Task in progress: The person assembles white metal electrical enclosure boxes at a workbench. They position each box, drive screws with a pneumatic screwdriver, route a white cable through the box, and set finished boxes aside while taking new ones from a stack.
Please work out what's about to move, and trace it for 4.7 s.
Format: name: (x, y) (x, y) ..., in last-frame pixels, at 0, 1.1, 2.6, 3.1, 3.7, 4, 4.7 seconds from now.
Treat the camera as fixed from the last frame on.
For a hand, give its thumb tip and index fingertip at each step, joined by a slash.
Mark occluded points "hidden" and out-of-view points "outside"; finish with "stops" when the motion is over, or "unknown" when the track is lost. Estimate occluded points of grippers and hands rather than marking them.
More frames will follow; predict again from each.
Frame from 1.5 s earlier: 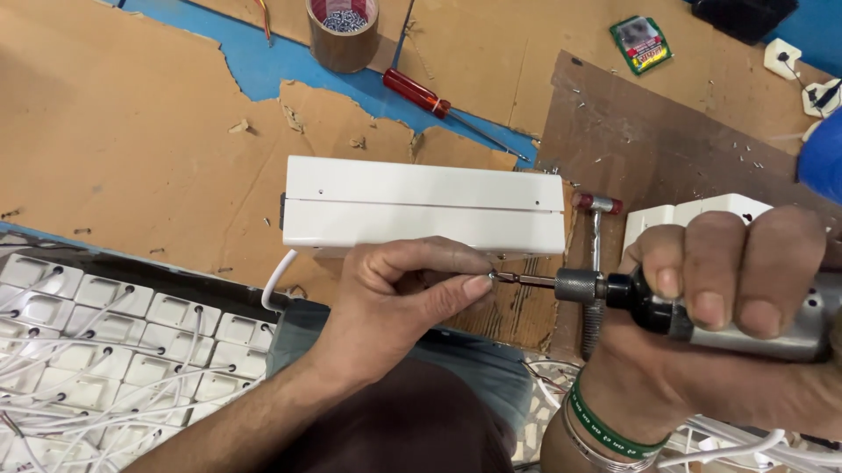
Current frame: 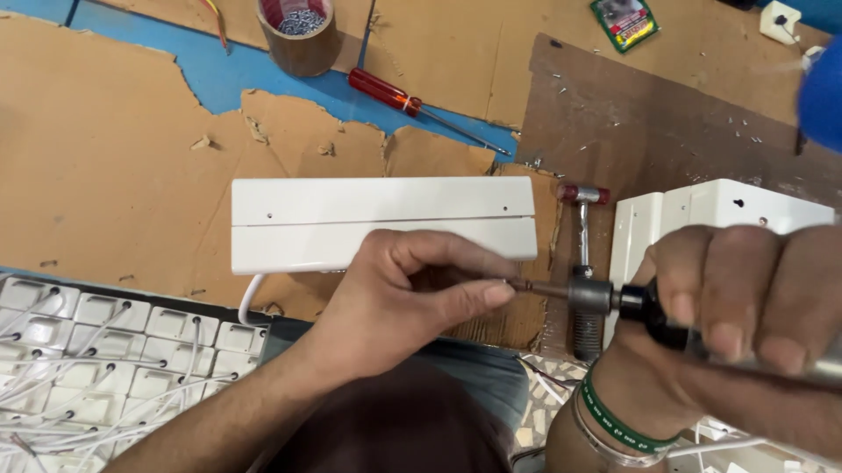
white metal enclosure box with cable: (384, 223) (364, 234) (350, 222) (354, 222) (358, 221) (368, 209) (288, 252)
silver pneumatic screwdriver: (724, 328) (688, 188) (678, 154) (671, 104) (648, 90) (664, 84) (688, 181)
blue coiled air hose: (822, 95) (729, 10) outside outside outside outside hidden
small screw: (508, 281) (486, 207) hidden hidden hidden hidden hidden
left hand: (497, 299)/(505, 277) (488, 278)/(455, 181) (478, 268)/(488, 165) (479, 270)/(487, 166) (480, 270)/(487, 163) (488, 261)/(490, 162) (246, 247)/(240, 240)
right hand: (813, 399)/(794, 369) (671, 175)/(662, 135) (558, 147)/(577, 121) (556, 118)/(586, 62) (527, 120)/(540, 86) (547, 112)/(565, 72) (643, 179)/(675, 176)

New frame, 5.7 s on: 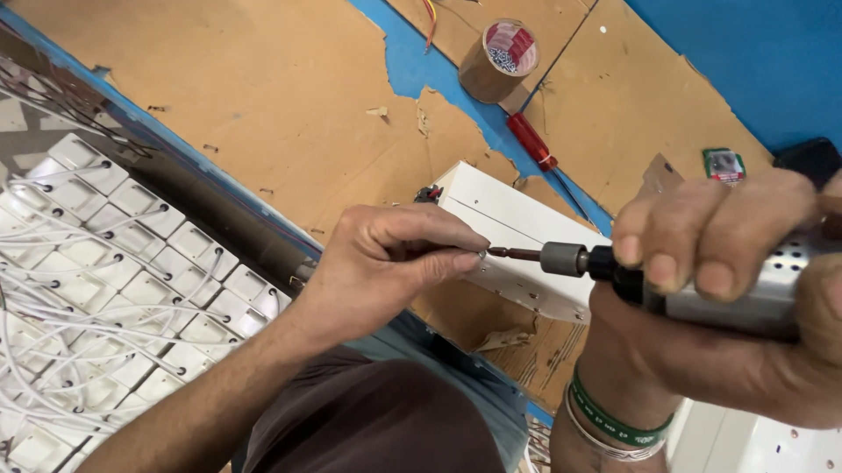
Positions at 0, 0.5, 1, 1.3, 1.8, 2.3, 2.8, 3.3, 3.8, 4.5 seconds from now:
silver pneumatic screwdriver: (717, 282) (705, 273) (702, 202) (686, 163) (679, 162) (671, 141) (648, 117) (637, 103) (630, 144) (638, 179)
small screw: (484, 251) (487, 253) (495, 214) (481, 208) (474, 213) (470, 210) (469, 209) hidden hidden hidden
left hand: (467, 264)/(479, 247) (475, 262)/(483, 247) (489, 221)/(499, 136) (483, 227)/(475, 132) (482, 219)/(463, 140) (478, 214)/(456, 140) (478, 210)/(452, 138) (477, 213)/(455, 143) (478, 217)/(458, 144) (478, 218)/(463, 145)
right hand: (817, 291)/(831, 199) (793, 269)/(775, 202) (708, 182)/(703, 128) (643, 141)/(656, 99) (600, 135)/(599, 108) (570, 132)/(589, 101) (547, 125)/(561, 95) (563, 106)/(575, 74) (525, 138)/(551, 108) (530, 157)/(560, 125)

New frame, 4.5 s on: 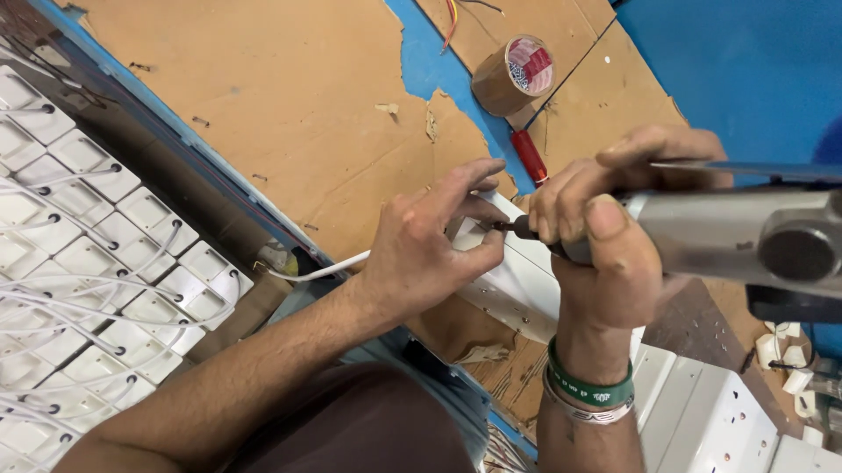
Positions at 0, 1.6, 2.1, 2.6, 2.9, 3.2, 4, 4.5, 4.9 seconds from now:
silver pneumatic screwdriver: (704, 234) (704, 436) (714, 425) (736, 401) (718, 389) (723, 388) (748, 339) (706, 325) (721, 335)
small screw: hidden hidden hidden hidden hidden (533, 309) (508, 277) (507, 268) (502, 268)
left hand: (496, 233)/(498, 158) (472, 232)/(481, 201) (388, 204)/(386, 196) (363, 175)/(362, 160) (472, 313)/(475, 300) (512, 314)/(526, 298) (512, 288)/(552, 241) (493, 271)/(526, 211) (492, 273)/(527, 213)
right hand: (597, 192)/(623, 163) (666, 395)/(692, 393) unknown

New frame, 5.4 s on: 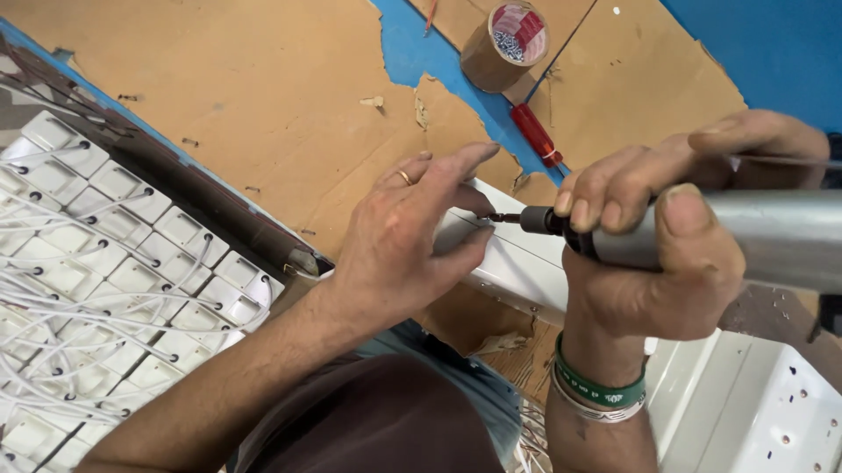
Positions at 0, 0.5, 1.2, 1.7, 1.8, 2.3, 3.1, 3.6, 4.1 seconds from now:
white metal enclosure box with cable: (537, 256) (530, 255) (533, 258) (540, 258) (541, 258) (543, 263) (509, 294) (444, 324) (452, 312)
silver pneumatic screwdriver: (724, 236) (685, 190) (667, 202) (675, 202) (675, 192) (690, 187) (666, 313) (638, 315) (638, 315)
blue coiled air hose: hidden hidden hidden hidden hidden hidden (829, 305) (822, 279) (822, 279)
left hand: (484, 233)/(492, 145) (478, 226)/(468, 132) (483, 218)/(472, 138) (483, 218)/(470, 140) (482, 219)/(470, 140) (486, 221)/(472, 136) (459, 271)/(468, 216) (388, 259)/(389, 232) (412, 302)/(381, 246)
right hand: (681, 200)/(712, 148) (638, 171)/(655, 127) (611, 182)/(636, 140) (575, 178)/(610, 138) (566, 177)/(597, 148) (560, 163)/(597, 127) (627, 309)/(675, 301) (606, 337)/(561, 324) (553, 362)/(561, 315)

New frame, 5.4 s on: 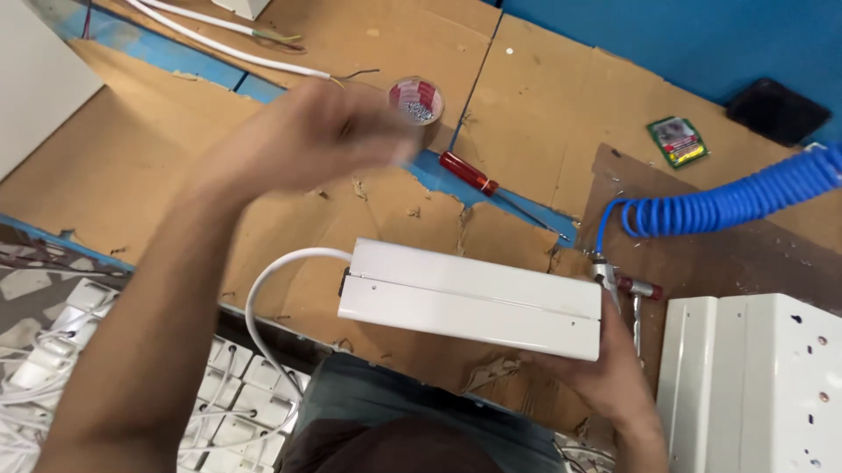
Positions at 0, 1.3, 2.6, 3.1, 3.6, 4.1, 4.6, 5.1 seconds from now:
white metal enclosure box with cable: (471, 300) (454, 294) (466, 292) (466, 292) (466, 292) (436, 290) (441, 296) (434, 305)
silver pneumatic screwdriver: (606, 284) (606, 284) (603, 311) (687, 321) (595, 336) (565, 367) stops
red-tipped mallet: (637, 322) (637, 322) (637, 322) (637, 322) (637, 322) (612, 327) (691, 287) (251, 109)
blue coiled air hose: (730, 204) (730, 204) (752, 210) (776, 207) (729, 214) (674, 218) stops
left hand: (397, 157)/(411, 128) (279, 213)/(282, 204) (280, 226)/(270, 219) (274, 220)/(274, 200) (375, 275)/(369, 268) (507, 292)/(469, 278) (487, 282)/(468, 266) (477, 271)/(469, 255)
right hand: (525, 351)/(561, 289) (499, 346)/(512, 314) (585, 331)/(623, 308) (681, 338)/(687, 315) (578, 344)/(605, 328) (600, 351)/(634, 339) (692, 248)/(692, 216) (383, 137)/(352, 100)

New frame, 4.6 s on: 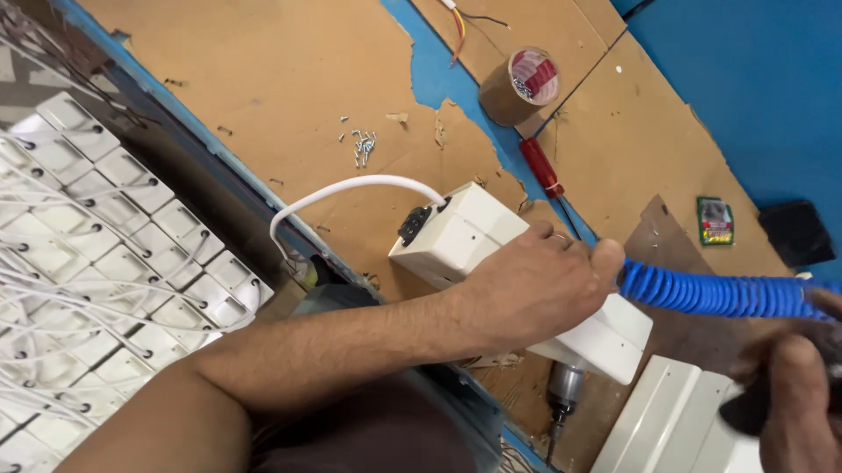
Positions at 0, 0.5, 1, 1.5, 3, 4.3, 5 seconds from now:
white metal enclosure box with cable: (521, 282) (507, 288) (509, 290) (511, 286) (559, 290) (561, 287) (590, 289)
silver pneumatic screwdriver: (564, 385) (564, 385) (564, 385) (564, 385) (564, 385) (564, 385) (580, 365)
red-tipped mallet: (789, 374) (540, 24) (530, 163) (531, 139) (617, 458) (553, 445) (637, 374)
left hand: (593, 291)/(581, 268) (588, 277)/(585, 259) (583, 282)/(584, 259) (578, 279)/(583, 250) (622, 302)/(605, 286) (617, 295)/(599, 277) (624, 355)/(611, 339)
right hand: (789, 340)/(796, 312) (614, 115)/(610, 64) (617, 146)/(596, 122) (624, 158)/(604, 126) (612, 472)/(550, 461) (527, 443)/(517, 448) (568, 376)/(613, 358)

